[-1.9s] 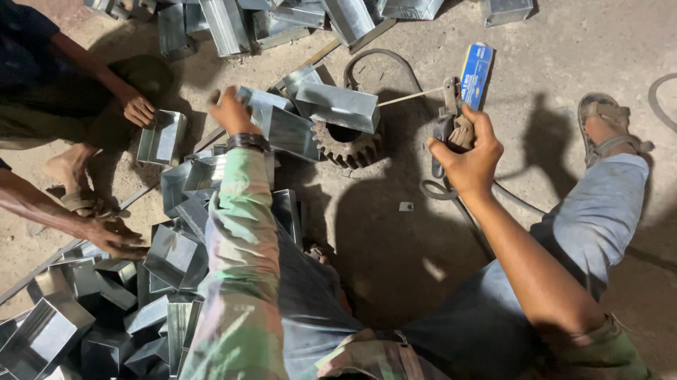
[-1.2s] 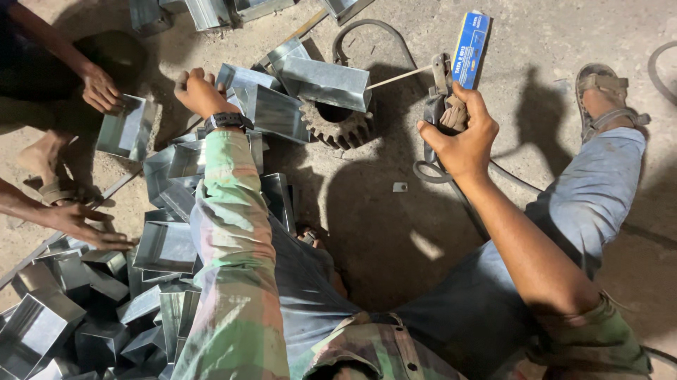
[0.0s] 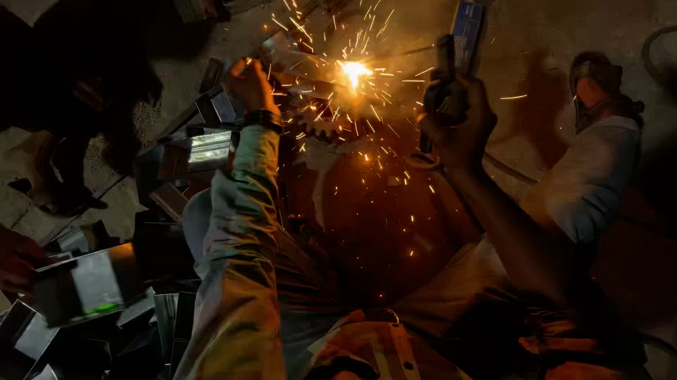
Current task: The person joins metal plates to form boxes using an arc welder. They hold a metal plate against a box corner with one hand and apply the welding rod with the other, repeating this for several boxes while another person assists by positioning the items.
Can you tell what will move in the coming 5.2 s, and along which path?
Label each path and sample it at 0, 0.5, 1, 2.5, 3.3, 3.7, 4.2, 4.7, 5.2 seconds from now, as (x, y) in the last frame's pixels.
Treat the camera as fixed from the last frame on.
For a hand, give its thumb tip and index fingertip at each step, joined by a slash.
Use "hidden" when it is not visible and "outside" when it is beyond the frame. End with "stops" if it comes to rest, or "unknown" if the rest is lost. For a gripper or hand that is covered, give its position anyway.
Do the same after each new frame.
electrode holder with welding rod: (440, 87) (443, 85) (433, 88) (432, 87) (455, 81) (442, 89) (433, 93) (425, 97) (428, 93)
galvanized metal box: hidden (299, 80) (308, 93) hidden (323, 112) (330, 123) (312, 79) stops
left hand: (255, 59)/(242, 60) (285, 67)/(271, 64) (321, 80)/(318, 78) (255, 29)/(248, 22) (321, 148)/(324, 140) (307, 105)/(312, 102) (302, 89)/(309, 80) (251, 48)/(251, 35) (240, 44)/(238, 27)
right hand: (422, 110)/(447, 75) (427, 100)/(460, 69) (417, 106)/(447, 73) (420, 110)/(440, 72) (437, 98)/(471, 67) (423, 107)/(453, 75) (418, 112)/(446, 81) (409, 116)/(437, 82) (412, 114)/(437, 82)

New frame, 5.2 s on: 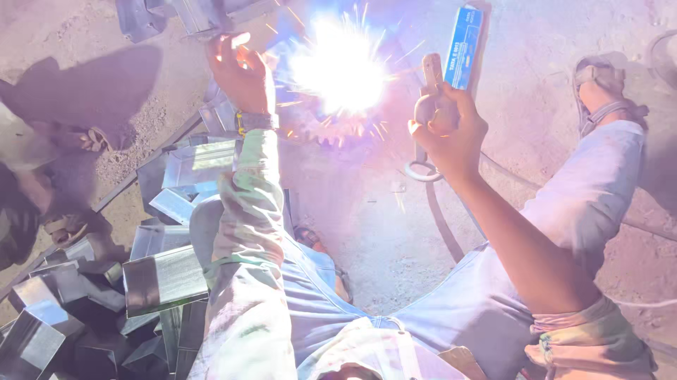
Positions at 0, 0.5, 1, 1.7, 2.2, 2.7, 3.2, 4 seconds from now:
electrode holder with welding rod: (429, 100) (428, 105) (450, 95) (429, 104) (424, 102) (425, 103) (453, 90) (544, 90)
galvanized metal box: (317, 81) (317, 81) (309, 83) (315, 100) (313, 101) (313, 101) (313, 101) (354, 62)
left hand: (244, 51)/(242, 34) (264, 65)/(259, 53) (292, 76)/(291, 73) (320, 86)/(317, 81) (264, 31)/(261, 32) (259, 30)/(254, 29) (274, 36)/(273, 32) (335, 60)/(336, 51)
right hand: (413, 120)/(439, 89) (411, 126)/(435, 93) (429, 112)/(466, 82) (411, 123)/(443, 88) (409, 124)/(437, 87) (410, 124)/(436, 85) (437, 109)/(470, 76) (530, 89)/(570, 74)

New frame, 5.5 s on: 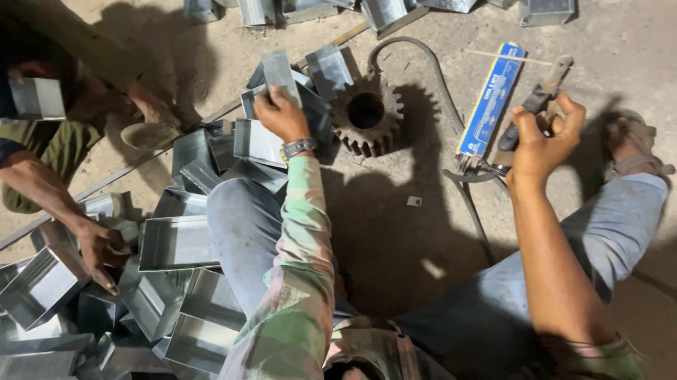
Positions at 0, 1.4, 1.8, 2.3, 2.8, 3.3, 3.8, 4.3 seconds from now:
electrode holder with welding rod: (534, 103) (473, 108) (474, 107) (474, 108) (495, 100) (492, 100) (476, 107) (475, 104)
galvanized metal box: (280, 82) (379, 69) (379, 69) (372, 76) (366, 81) (369, 79) (376, 89) (371, 86)
left hand: (277, 91)/(274, 94) (273, 24)/(276, 35) (275, 24)/(277, 36) (297, 31)/(298, 41) (347, 68)/(332, 70) (369, 72)/(367, 69) (375, 79)/(373, 65) (338, 14)/(335, 16)
right hand: (521, 112)/(554, 97) (455, 123)/(489, 97) (456, 124)/(487, 95) (457, 123)/(484, 95) (473, 113)/(510, 90) (472, 115)/(507, 94) (455, 120)/(491, 95) (455, 117)/(492, 93)

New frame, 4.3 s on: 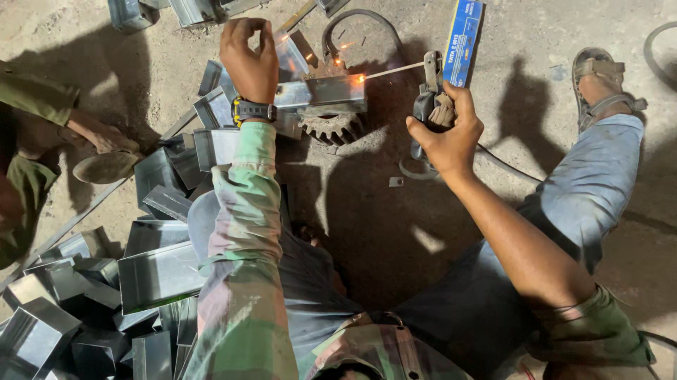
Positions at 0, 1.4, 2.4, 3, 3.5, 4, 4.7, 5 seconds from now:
electrode holder with welding rod: (428, 99) (447, 94) (438, 101) (428, 108) (419, 108) (423, 107) (436, 99) (442, 92)
galvanized metal box: (319, 95) (324, 100) (335, 126) (318, 90) (314, 81) (314, 81) (308, 91) (307, 79)
left hand: (265, 26)/(262, 28) (326, 107)/(320, 73) (315, 110)/(318, 103) (319, 93)/(314, 77) (252, 25)/(247, 18) (260, 27)/(246, 12) (285, 80)/(270, 90) (287, 66)/(282, 68)
right hand: (411, 117)/(444, 85) (427, 112)/(460, 81) (422, 117)/(453, 90) (412, 127)/(440, 94) (406, 127)/(434, 93) (410, 126)/(435, 90) (415, 114)/(450, 88) (420, 107)/(459, 80)

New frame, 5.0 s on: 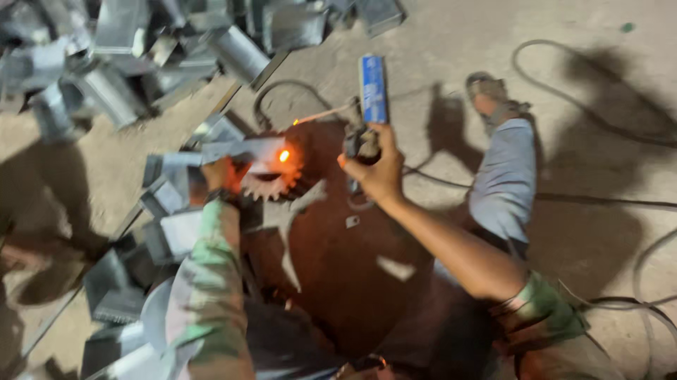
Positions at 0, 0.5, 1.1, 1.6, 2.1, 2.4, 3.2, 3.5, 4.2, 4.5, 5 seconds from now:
electrode holder with welding rod: (357, 139) (353, 151) (346, 154) (344, 151) (341, 152) (357, 137) (433, 135) (434, 136) (356, 157) (355, 157) (351, 164)
galvanized metal box: (245, 155) (254, 173) (248, 175) (248, 175) (248, 175) (248, 175) (280, 192) hidden hidden hidden hidden
galvanized metal box: (184, 230) (184, 230) (184, 230) (184, 230) (184, 230) (184, 230) hidden hidden (204, 251) (214, 227) (266, 179)
left hand: (226, 148)/(222, 150) (262, 157)/(257, 161) (200, 134)/(198, 134) (178, 125)/(175, 127) (178, 127)/(175, 127) (203, 131)/(188, 127) (278, 152)/(280, 141) (212, 42)/(201, 29) (231, 237)/(226, 234) (256, 191)/(241, 191) (318, 165)/(304, 162)
right hand: (343, 156)/(368, 127) (339, 166)/(363, 134) (337, 173)/(356, 143) (335, 170)/(349, 138) (334, 168)/(342, 137) (344, 150)/(360, 125) (440, 114)/(455, 111) (435, 118)/(449, 113) (354, 181)/(363, 135) (349, 180)/(363, 134) (345, 189)/(360, 144)

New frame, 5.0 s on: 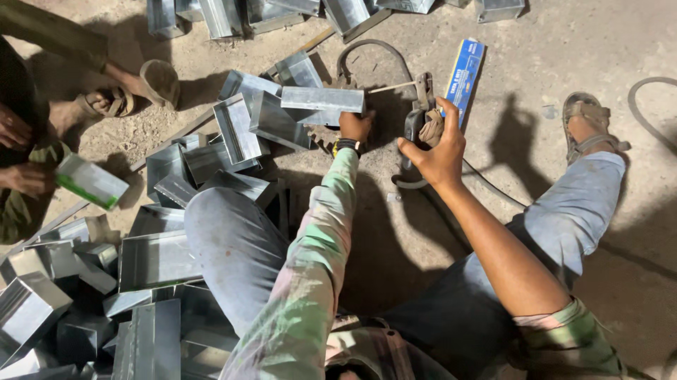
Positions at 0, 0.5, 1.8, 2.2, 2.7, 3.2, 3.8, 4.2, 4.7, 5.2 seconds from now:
electrode holder with welding rod: (419, 118) (410, 121) (415, 113) (420, 126) (415, 129) (411, 130) (412, 130) (418, 129) (412, 127) (409, 125)
galvanized metal box: (323, 106) (324, 94) (324, 94) (324, 96) (333, 95) (341, 94) (341, 94) (339, 101) (327, 126) (325, 95)
left hand: (374, 115)/(361, 106) (289, 136)/(278, 131) (288, 129)/(280, 128) (309, 84)/(303, 81) (348, 88)/(346, 83) (295, 49)/(293, 42) (297, 45)/(295, 43) (337, 103)/(338, 76) (340, 117)/(343, 126) (313, 88)/(314, 90)
right hand: (402, 141)/(438, 100) (393, 142)/(428, 99) (401, 138)/(430, 100) (397, 143)/(434, 118) (391, 147)/(431, 120) (389, 145)/(430, 118) (388, 144)/(427, 118) (393, 144)/(433, 120) (389, 143)/(429, 115) (389, 142)/(427, 112)

